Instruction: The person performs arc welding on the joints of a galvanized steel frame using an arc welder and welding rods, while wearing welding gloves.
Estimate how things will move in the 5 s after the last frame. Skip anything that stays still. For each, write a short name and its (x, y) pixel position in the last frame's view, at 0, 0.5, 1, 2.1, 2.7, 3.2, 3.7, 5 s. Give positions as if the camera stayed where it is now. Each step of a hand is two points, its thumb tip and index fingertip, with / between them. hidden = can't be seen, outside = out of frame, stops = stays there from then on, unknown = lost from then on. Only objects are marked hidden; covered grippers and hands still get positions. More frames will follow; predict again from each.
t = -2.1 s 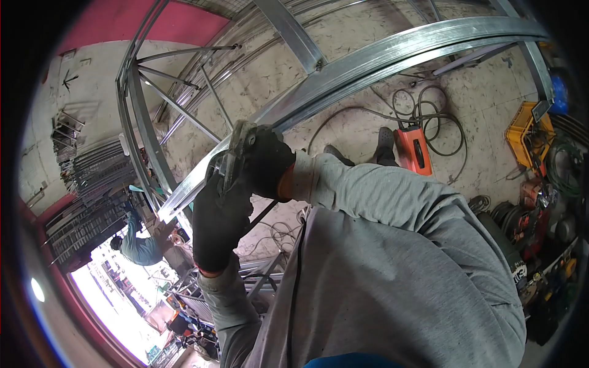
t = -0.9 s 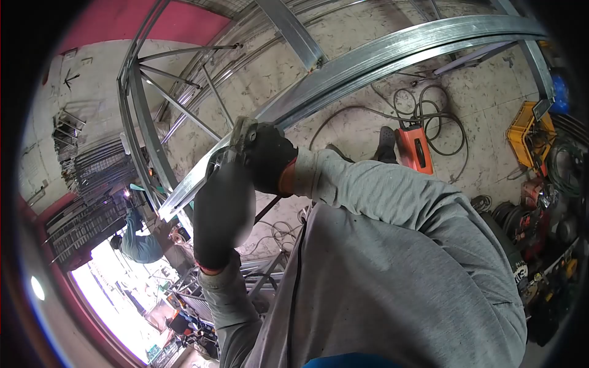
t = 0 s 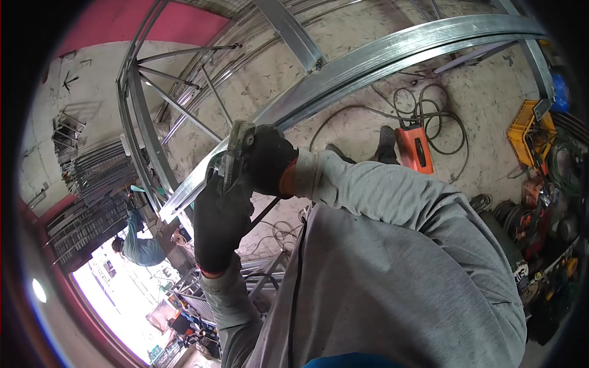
welding electrode holder with rod: (235, 153) (234, 153) (234, 153) (228, 151) (240, 142) (246, 134) stops
left hand: (245, 192)/(243, 180) (241, 189)/(244, 181) (251, 208)/(246, 181) (245, 200)/(238, 171) (254, 199)/(249, 171) (249, 162)/(250, 164) (255, 158)/(254, 157) (255, 162)/(253, 160)
right hand: (238, 170)/(244, 160) (240, 156)/(249, 145) (235, 170)/(240, 158) (242, 165)/(239, 154) (247, 161)/(249, 155) (239, 166)/(247, 164) (244, 169)/(245, 162) (241, 166)/(244, 159)

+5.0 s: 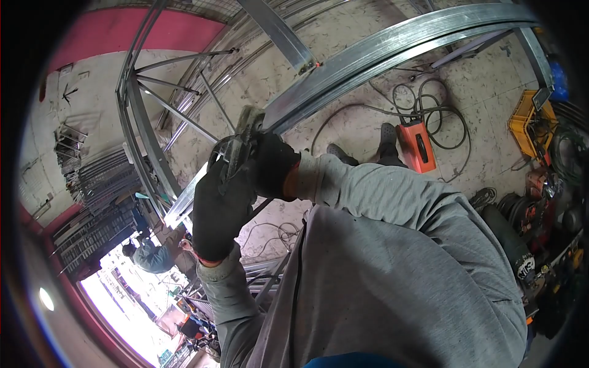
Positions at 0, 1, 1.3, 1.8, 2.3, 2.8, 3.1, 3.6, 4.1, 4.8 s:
welding electrode holder with rod: (242, 140) (238, 139) (202, 142) (186, 136) (199, 127) (206, 126) (213, 122) (207, 117) stops
galvanized steel frame with crossbar: (275, 30) (275, 30) (275, 30) (261, 32) (269, 34) (268, 30) (239, 0) outside outside outside
left hand: (248, 167)/(248, 165) (253, 178)/(253, 168) (217, 162)/(227, 163) (202, 145)/(207, 141) (215, 141)/(212, 132) (216, 140)/(219, 138) (222, 138)/(216, 135) (221, 137)/(220, 134) (215, 127)/(212, 119) (217, 126)/(219, 132)
right hand: (238, 171)/(241, 163) (244, 173)/(250, 168) (252, 180)/(249, 163) (404, 52)/(379, 19) (397, 57)/(380, 22) (395, 58)/(378, 21) (400, 55)/(387, 25) (400, 61)/(395, 25) (408, 63)/(411, 29) (400, 62)/(402, 28)

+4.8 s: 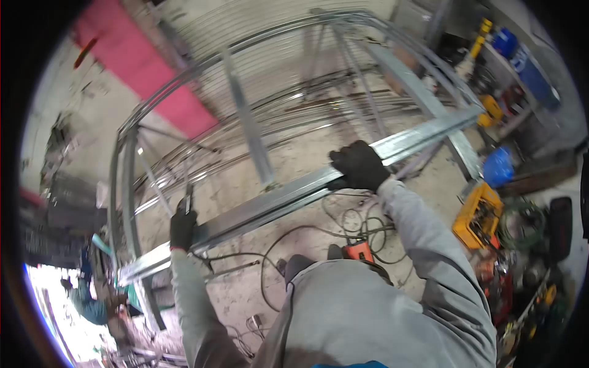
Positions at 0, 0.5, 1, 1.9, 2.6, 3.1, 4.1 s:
galvanized steel frame with crossbar: (246, 118) (253, 115) (250, 115) (229, 137) (238, 127) (241, 135) (238, 126)
right hand: (332, 188)/(338, 162) (335, 188)/(341, 162) (334, 188)/(340, 162) (319, 194)/(332, 167) (327, 191)/(336, 161) stops

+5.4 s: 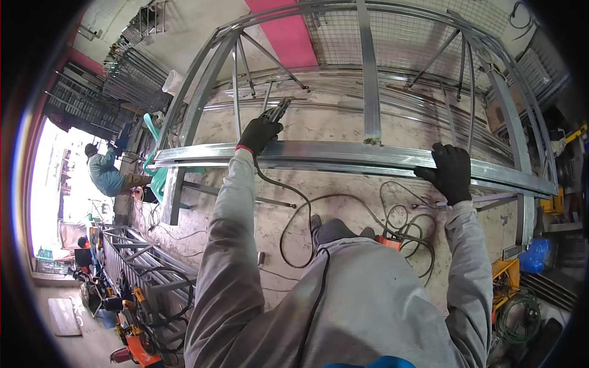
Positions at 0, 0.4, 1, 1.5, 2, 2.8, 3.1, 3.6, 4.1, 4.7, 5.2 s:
welding electrode holder with rod: (276, 111) (277, 111) (279, 110) (277, 111) (278, 111) (278, 109) (278, 112) (233, 126) (240, 277) (284, 218) (303, 217)
galvanized steel frame with crossbar: (369, 66) (373, 67) (380, 72) (378, 71) (373, 69) (374, 79) (374, 106) (368, 101) (369, 17) stops
left hand: (281, 129)/(274, 132) (280, 128)/(277, 132) (281, 126)/(273, 132) (279, 128)/(272, 131) (279, 132)/(278, 130) (278, 131)/(277, 129) (277, 130)/(275, 130) (254, 140)/(246, 129) (247, 279)/(242, 275) (290, 219)/(290, 220) (312, 215)/(315, 216)
right hand: (418, 172)/(437, 152) (419, 173)/(438, 153) (429, 175)/(433, 152) (427, 178)/(434, 155) (426, 177)/(433, 153) (425, 175)/(434, 152) (424, 172)/(433, 149) (421, 170)/(428, 155) (378, 208)/(382, 183) (334, 193)/(336, 185) (328, 187)/(329, 183)

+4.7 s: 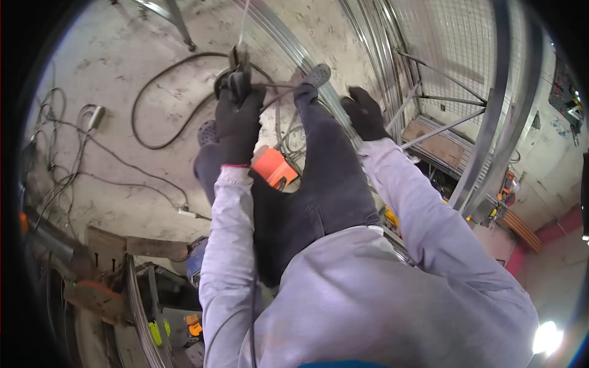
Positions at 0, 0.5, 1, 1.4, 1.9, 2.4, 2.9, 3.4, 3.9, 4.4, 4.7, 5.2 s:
welding electrode holder with rod: (239, 75) (235, 82) (270, 25) (336, 14) outside outside outside hidden hidden (525, 33) stops
left hand: (256, 88)/(250, 87) (258, 92)/(253, 93) (288, 35)/(271, 35) (344, 20)/(335, 14) outside outside outside unknown
right hand: (345, 101)/(350, 91) (304, 69)/(305, 62) (332, 28)/(327, 25) (329, 13)/(324, 11) (378, 1)/(380, 0) outside unknown

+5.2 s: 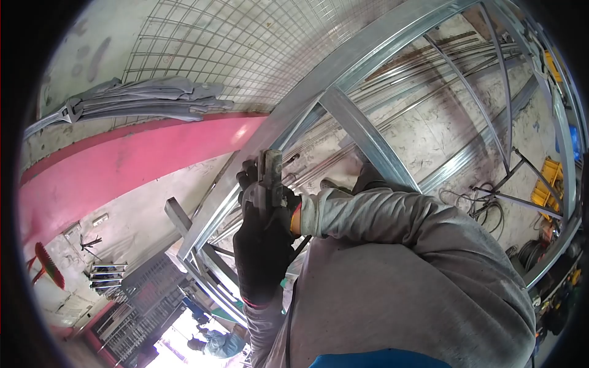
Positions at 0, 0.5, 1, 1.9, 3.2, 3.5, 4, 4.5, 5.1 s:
left hand: (279, 215)/(277, 207) (279, 220)/(275, 211) (279, 219)/(276, 206) (277, 216)/(270, 197) (282, 219)/(271, 204) (283, 219)/(272, 207) (275, 217)/(269, 200) (275, 219)/(272, 203) (278, 213)/(269, 206)
right hand: (271, 178)/(251, 174) (270, 177)/(252, 177) (273, 181)/(252, 173) (273, 176)/(256, 178) (275, 181)/(260, 182) (269, 177)/(254, 182) (272, 178)/(254, 178) (266, 184)/(250, 174) (257, 191)/(239, 191)

